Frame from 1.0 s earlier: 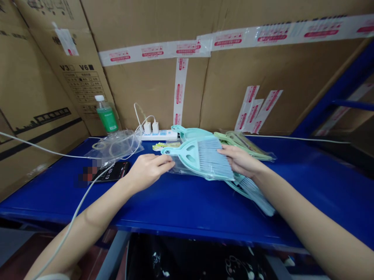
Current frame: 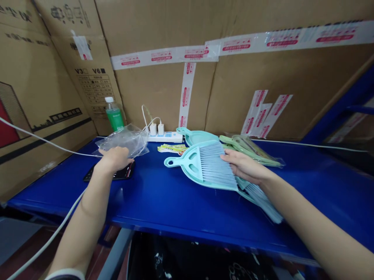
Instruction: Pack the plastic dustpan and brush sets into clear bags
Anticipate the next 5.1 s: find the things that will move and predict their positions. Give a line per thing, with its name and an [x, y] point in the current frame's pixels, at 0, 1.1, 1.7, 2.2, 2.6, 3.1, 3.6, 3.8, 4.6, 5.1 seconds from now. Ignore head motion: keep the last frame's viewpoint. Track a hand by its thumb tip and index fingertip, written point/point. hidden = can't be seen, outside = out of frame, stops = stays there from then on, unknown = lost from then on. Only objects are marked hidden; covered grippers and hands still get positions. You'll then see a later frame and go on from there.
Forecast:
teal plastic dustpan: [207, 166] [209, 170] [205, 166] [206, 164] [195, 152] [192, 146] [207, 140] [210, 140] [217, 141] [217, 141]
teal hand brush: [205, 163] [200, 168] [201, 166] [202, 163] [220, 161] [244, 161] [247, 166] [247, 168] [251, 171] [253, 177]
left hand: [139, 154]/[128, 158] [180, 172]/[188, 156] [183, 174]/[190, 161] [181, 174]/[190, 161] [167, 158]/[174, 145] [166, 146]/[172, 139] [179, 136]/[189, 132] [186, 134]/[194, 132] [211, 152]/[209, 154] [213, 157]/[217, 157]
right hand: [215, 156]/[207, 152] [218, 154]/[211, 150] [192, 192]/[197, 186] [193, 192]/[199, 185] [206, 166]/[212, 170] [233, 157]/[238, 168] [234, 163]/[242, 173] [234, 164]/[244, 174] [248, 180]/[257, 184] [249, 190]/[261, 190]

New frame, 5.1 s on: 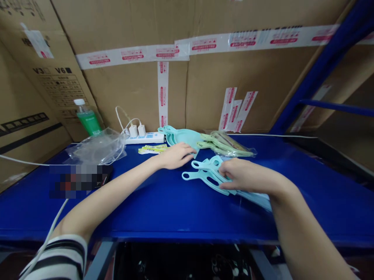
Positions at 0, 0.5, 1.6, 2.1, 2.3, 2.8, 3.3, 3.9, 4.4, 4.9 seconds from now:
teal hand brush: [225, 171] [223, 173] [238, 188] [256, 190] [255, 189] [241, 182] [238, 180] [252, 185] [256, 188] [256, 188]
stack of teal brushes: [223, 184] [224, 188] [240, 195] [254, 197] [254, 195] [241, 189] [237, 186] [248, 192] stops
green plastic dustpan: [226, 142] [226, 142] [224, 141] [226, 131] [225, 129] [224, 131] [221, 146] [207, 133] [174, 155] [170, 168]
green brush with gray bristles: [224, 139] [224, 139] [223, 139] [224, 129] [223, 127] [222, 128] [220, 144] [205, 131] [170, 154] [167, 166]
clear plastic bag: [230, 142] [230, 142] [226, 142] [226, 135] [225, 132] [225, 134] [225, 146] [208, 135] [179, 159] [173, 174]
colorful paper label: hidden hidden hidden hidden hidden hidden [227, 145] [201, 147] [180, 150] [176, 165]
left hand: [190, 155]/[195, 155] [199, 181]/[200, 170] [217, 194]/[211, 174] [232, 189]/[223, 175] [231, 187]/[221, 175] [221, 183]/[211, 170] [216, 167]/[210, 163] [227, 180]/[226, 169] [153, 169]/[155, 153] [150, 171]/[160, 159]
right hand: [222, 184]/[231, 183] [212, 186]/[220, 185] [238, 149]/[233, 147] [240, 136]/[230, 141] [241, 132]/[230, 137] [238, 136]/[233, 138] [234, 157]/[236, 153] [220, 143]/[209, 145] [184, 172]/[169, 171] [177, 179]/[181, 175]

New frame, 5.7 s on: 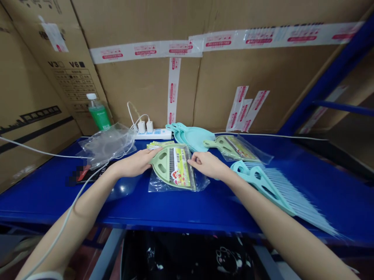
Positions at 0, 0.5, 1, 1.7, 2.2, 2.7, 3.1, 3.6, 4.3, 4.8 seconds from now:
green plastic dustpan: [174, 167] [173, 165] [172, 167] [170, 191] [171, 189] [167, 167] [167, 153] [174, 150] [184, 139] [177, 157]
green brush with gray bristles: [169, 165] [168, 163] [169, 164] [165, 184] [167, 184] [163, 163] [163, 151] [170, 147] [182, 137] [173, 154]
clear plastic bag: [178, 170] [177, 168] [175, 170] [175, 194] [174, 193] [171, 170] [168, 157] [173, 154] [139, 122] [121, 135]
colorful paper label: [181, 166] [178, 164] [195, 166] [188, 153] [160, 147] hidden hidden hidden [155, 144] [155, 144]
left hand: [151, 164]/[167, 147] [150, 161]/[164, 144] [149, 160]/[164, 143] [147, 179]/[166, 164] [143, 179]/[166, 163] [141, 160]/[160, 145] [141, 154]/[155, 137] [150, 154]/[162, 138] [122, 128]/[129, 131] unknown
right hand: [190, 161]/[193, 167] [188, 156]/[182, 154] [192, 159]/[184, 143] [191, 147]/[181, 148] [165, 141]/[161, 137] [185, 153]/[181, 155] [182, 149]/[177, 146] [180, 147]/[180, 144] [191, 137]/[187, 132] [181, 149]/[180, 145]

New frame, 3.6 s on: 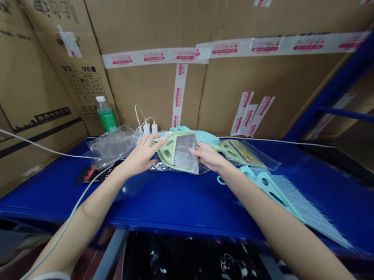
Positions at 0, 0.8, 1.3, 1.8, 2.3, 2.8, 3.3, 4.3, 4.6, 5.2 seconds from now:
green plastic dustpan: [179, 153] [191, 142] [181, 160] [183, 166] [180, 170] [182, 168] [180, 164] [210, 140] [214, 142] [214, 144]
green brush with gray bristles: [176, 150] [187, 140] [178, 157] [178, 165] [177, 166] [179, 166] [239, 161] [273, 181] [271, 178] [272, 172]
clear plastic bag: [179, 156] [147, 125] [128, 136] [111, 147] stops
left hand: [156, 156]/[168, 141] [131, 130]/[136, 133] unknown
right hand: [185, 150]/[186, 147] [196, 140]/[192, 136] [187, 152]/[185, 148] [186, 162]/[184, 147] [172, 174]/[176, 176] [168, 183]/[176, 183] [222, 162]/[231, 171] [265, 192]/[274, 198] [265, 190]/[268, 194] [248, 192]/[242, 167]

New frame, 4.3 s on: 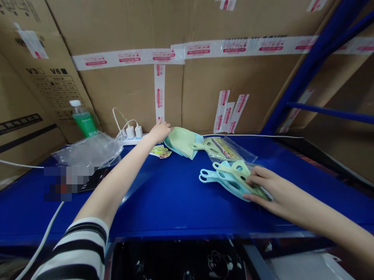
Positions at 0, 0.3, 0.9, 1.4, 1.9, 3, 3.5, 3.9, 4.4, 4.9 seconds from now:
green brush with gray bristles: [247, 176] [245, 173] [246, 168] stops
green plastic dustpan: [221, 149] [221, 149] [223, 148] [192, 143] [161, 174] [155, 185] [155, 185] [154, 184] [152, 187] [147, 191]
green brush with gray bristles: [218, 147] [218, 147] [219, 147] [188, 140] [159, 171] [153, 182] [153, 182] [152, 181] [151, 184] [147, 186]
clear plastic bag: [230, 149] [230, 149] [231, 149] [200, 144] [168, 177] [164, 187] [164, 187] [164, 186] [160, 189] [156, 194]
colorful paper label: [227, 149] [227, 149] [228, 148] [197, 141] [174, 170] [169, 180] [169, 180] [170, 179] [181, 159] [151, 153]
left hand: [164, 131]/[172, 132] [172, 133]/[178, 135] [202, 147]/[208, 142] [169, 144]/[181, 140] [145, 171]/[158, 167] [139, 180]/[154, 177] [139, 180]/[153, 178] [139, 179]/[153, 177] [136, 179]/[151, 178] [134, 181]/[148, 181]
right hand: [239, 188]/[249, 193] [240, 186]/[244, 189] [226, 189]/[220, 164] [224, 180]/[218, 161] [192, 165]/[186, 160] [181, 171]/[178, 172] [177, 169]/[178, 172] [175, 170]/[170, 167] [183, 154]/[170, 149] [155, 149]/[149, 146]

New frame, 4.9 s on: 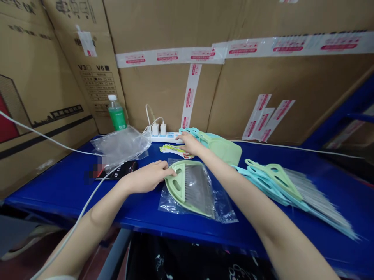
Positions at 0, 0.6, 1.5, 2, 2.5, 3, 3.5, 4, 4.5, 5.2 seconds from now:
green plastic dustpan: [189, 188] [187, 172] [200, 160] [204, 156] [197, 167] [197, 168] [195, 171] [198, 181] [197, 177] [200, 175]
green brush with gray bristles: [185, 183] [183, 167] [196, 156] [201, 151] [192, 163] [192, 166] [190, 169] [194, 176] [194, 177] [198, 176]
clear plastic bag: [196, 193] [191, 175] [202, 165] [133, 124] [126, 137] [120, 146] stops
left hand: [161, 176]/[175, 177] [161, 163]/[173, 163] [173, 167]/[187, 165] [118, 137]/[126, 138] unknown
right hand: [180, 146]/[174, 143] [200, 166]/[200, 160] [209, 157]/[204, 152] [214, 152]/[209, 146] [206, 161]/[202, 155] [206, 161]/[200, 154] [204, 165]/[197, 156] [190, 180]/[187, 177] [187, 195]/[191, 188] [187, 191]/[201, 189]

